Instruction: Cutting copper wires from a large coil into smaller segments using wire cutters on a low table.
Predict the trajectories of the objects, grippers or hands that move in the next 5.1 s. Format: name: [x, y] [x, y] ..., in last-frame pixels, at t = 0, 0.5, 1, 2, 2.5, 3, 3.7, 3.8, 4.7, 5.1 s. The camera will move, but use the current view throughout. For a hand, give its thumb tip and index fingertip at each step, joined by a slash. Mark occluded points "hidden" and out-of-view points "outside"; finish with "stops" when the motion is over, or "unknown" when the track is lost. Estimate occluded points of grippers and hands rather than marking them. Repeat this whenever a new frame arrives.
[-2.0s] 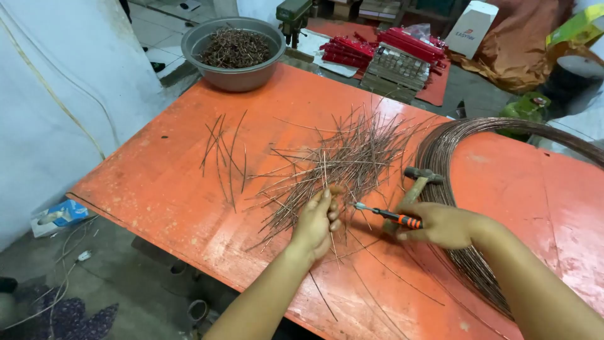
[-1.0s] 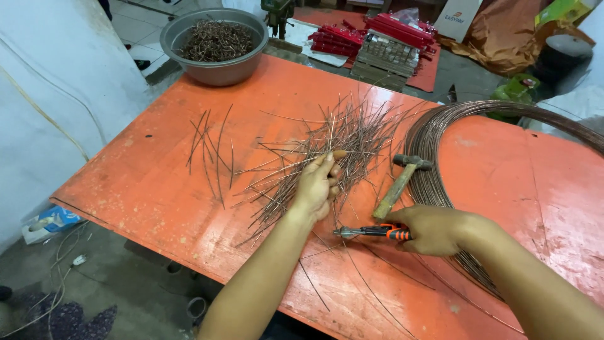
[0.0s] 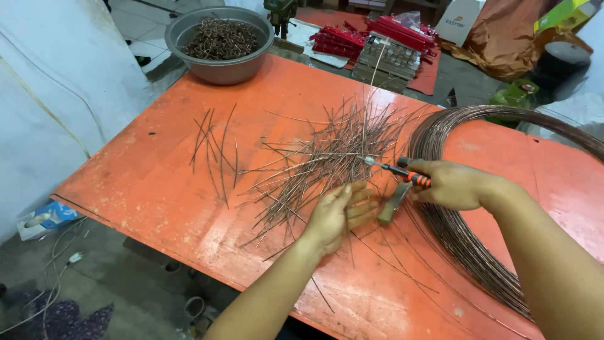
orange and black wire cutters: [404, 173] [400, 167] [398, 177] [394, 226] [391, 226] [417, 181] [411, 190] [409, 192] [428, 241] [462, 272]
long copper wire strand from the coil: [364, 159] [360, 159] [358, 235] [363, 243] [362, 244] [371, 176] [395, 234] [395, 236] [404, 271] [417, 282]
short copper wire piece: [347, 217] [353, 216] [349, 221] [334, 169] [333, 171] [363, 208] [387, 243] [386, 245] [379, 247] [384, 242]
left hand: [348, 186]/[361, 183] [355, 196]/[369, 195] [351, 203]/[364, 205] [330, 150]/[341, 149] [329, 152]/[341, 150] [366, 188]/[379, 184] [381, 219]/[395, 215] [382, 223]/[395, 220] [375, 221]/[387, 223] [381, 219]/[394, 219]
right hand: [415, 200]/[406, 172] [411, 192]/[401, 168] [405, 200]/[401, 188] [415, 245]/[405, 226] [416, 240]/[408, 228] [441, 205]/[426, 181] [429, 211]/[423, 197] [428, 212]/[423, 201] [437, 266]/[450, 251] [458, 297]/[479, 271]

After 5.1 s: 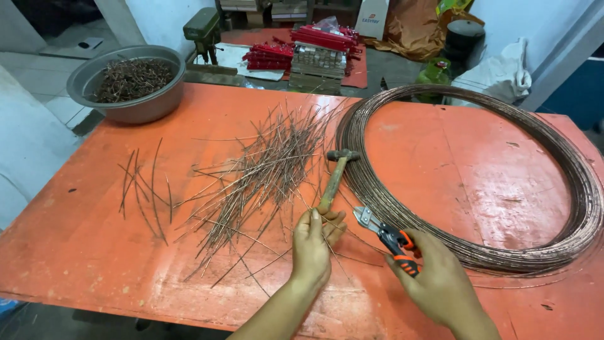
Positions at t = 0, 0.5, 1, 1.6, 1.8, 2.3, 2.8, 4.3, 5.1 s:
orange and black wire cutters: [394, 240] [428, 240] [435, 266] [394, 276] [388, 268] stops
long copper wire strand from the coil: [359, 261] [369, 244] [367, 239] [403, 222] [400, 220] [402, 222] [399, 222] [410, 234] [421, 241]
short copper wire piece: [323, 232] [325, 228] [320, 230] [315, 225] [313, 224] [314, 223] [314, 223] [344, 239] [348, 250]
left hand: [315, 212]/[328, 208] [317, 206]/[329, 203] [312, 207]/[325, 205] [303, 198]/[313, 196] [300, 196]/[310, 193] [303, 197]/[313, 193] [302, 195]/[312, 192] [337, 208]/[347, 207] [343, 216]/[354, 217]
right hand: [391, 263]/[406, 235] [428, 260]/[445, 235] [431, 288]/[452, 261] [393, 293]/[402, 261] [374, 288]/[396, 250] [432, 268]/[433, 236] [433, 262]/[433, 231] [502, 237]/[523, 232] [514, 230]/[533, 210]

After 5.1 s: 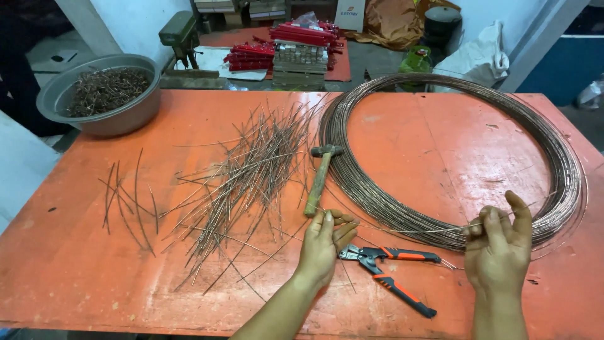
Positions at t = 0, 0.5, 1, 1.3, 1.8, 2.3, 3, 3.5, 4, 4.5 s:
long copper wire strand from the coil: [406, 232] [310, 240] [305, 281] [304, 280] [301, 274] [304, 275] [314, 274] [308, 276] [299, 276] [296, 278]
short copper wire piece: [336, 247] [246, 206] [239, 200] [238, 200] [241, 200] [237, 199] [245, 195] stops
left hand: [328, 215]/[339, 214] [236, 189]/[247, 185] [231, 184]/[241, 183] [231, 185]/[243, 183] [235, 183]/[246, 179] [228, 184]/[238, 176] [240, 183]/[249, 171] [237, 186]/[242, 173] [234, 188]/[236, 172] [235, 186]/[238, 169]
right hand: [493, 214]/[509, 193] [390, 327]/[374, 293] [391, 245]/[386, 215] [378, 245]/[373, 214] [356, 250]/[348, 220] [319, 286]/[320, 289] [338, 291]/[340, 292] [344, 302]/[345, 301] [345, 306]/[346, 305] [383, 296]/[388, 248]

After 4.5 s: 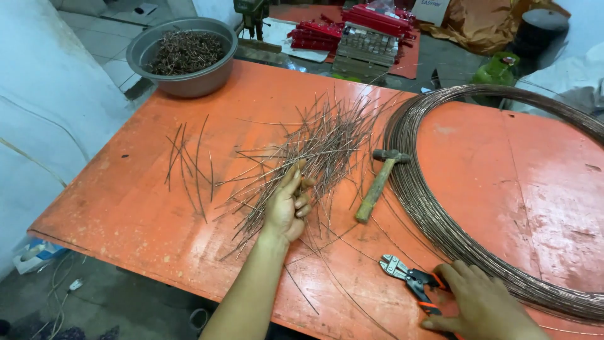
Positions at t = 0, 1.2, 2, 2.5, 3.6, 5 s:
orange and black wire cutters: [423, 283] [405, 261] [390, 271] [386, 247] [366, 234] [390, 158]
long copper wire strand from the coil: [338, 283] [352, 270] [349, 271] [345, 264] [334, 256] [357, 164]
short copper wire piece: [300, 184] [331, 177] [321, 179] [321, 175] [314, 171] [350, 210]
left hand: [297, 175]/[301, 158] [329, 163]/[335, 148] [321, 168]/[327, 154] [317, 166]/[324, 152] [311, 161]/[317, 146] [349, 188]/[351, 178]
right hand: [422, 326]/[438, 277] [414, 279]/[414, 266] [409, 294]/[398, 272] [408, 268]/[396, 245] [391, 246]/[388, 238] [406, 182]/[402, 160]

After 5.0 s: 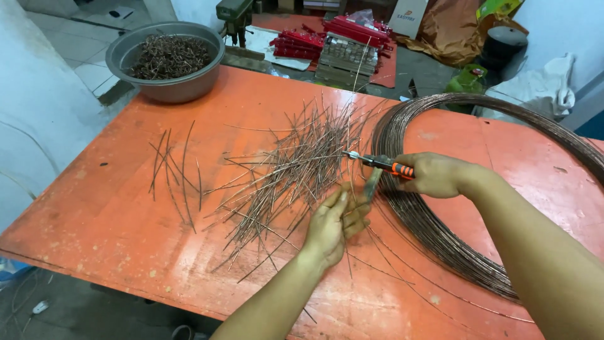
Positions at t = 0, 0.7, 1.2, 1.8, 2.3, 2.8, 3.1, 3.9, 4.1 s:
orange and black wire cutters: [385, 164] [381, 177] [385, 188] [391, 224] [387, 229] [392, 231] [399, 237] [407, 234] [405, 233]
long copper wire strand from the coil: [351, 170] [360, 243] [360, 246] [363, 252] [347, 255] [354, 257] [358, 256] [367, 254] [368, 255]
short copper wire piece: [345, 217] [353, 227] [344, 219] [329, 205] [303, 210] [309, 201] [318, 199] [327, 179] [327, 178]
left hand: [344, 194]/[345, 184] [350, 208]/[355, 196] [338, 202]/[344, 190] [324, 192]/[329, 179] [297, 200]/[303, 185] [303, 184]/[310, 173] [313, 184]/[319, 175] [325, 168]/[330, 157] [328, 169]/[331, 157]
right hand: [401, 188]/[395, 166] [400, 202]/[405, 193] [399, 212]/[397, 202] [401, 244]/[397, 224] [404, 250]/[398, 224] [415, 251]/[403, 227] [423, 256]/[413, 234] [429, 245]/[426, 237] [432, 243]/[431, 239]

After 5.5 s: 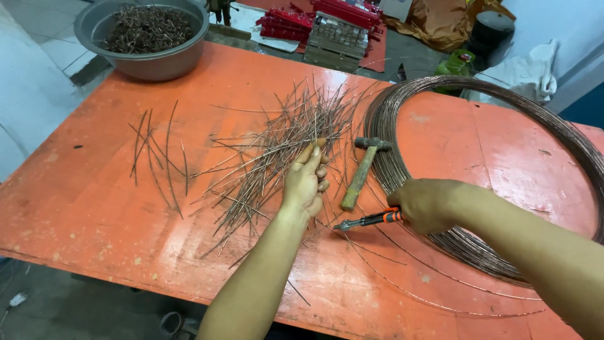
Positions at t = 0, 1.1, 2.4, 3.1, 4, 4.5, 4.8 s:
orange and black wire cutters: [377, 218] [373, 222] [414, 236] [386, 241] [395, 276] [405, 254] [389, 278]
long copper wire strand from the coil: [354, 247] [335, 233] [335, 233] [393, 213] [351, 240] [390, 215] [373, 232]
left hand: [315, 150]/[321, 139] [292, 163]/[295, 157] [348, 160]/[346, 151] [375, 187]/[356, 196] [322, 138]/[325, 133] [374, 180]/[370, 178] [345, 154]/[346, 137]
right hand: [410, 220]/[406, 216] [390, 245]/[389, 230] [423, 264]/[427, 245] [407, 260]/[405, 253] [424, 295]/[404, 273] [425, 275]/[417, 248] [413, 289]/[399, 260]

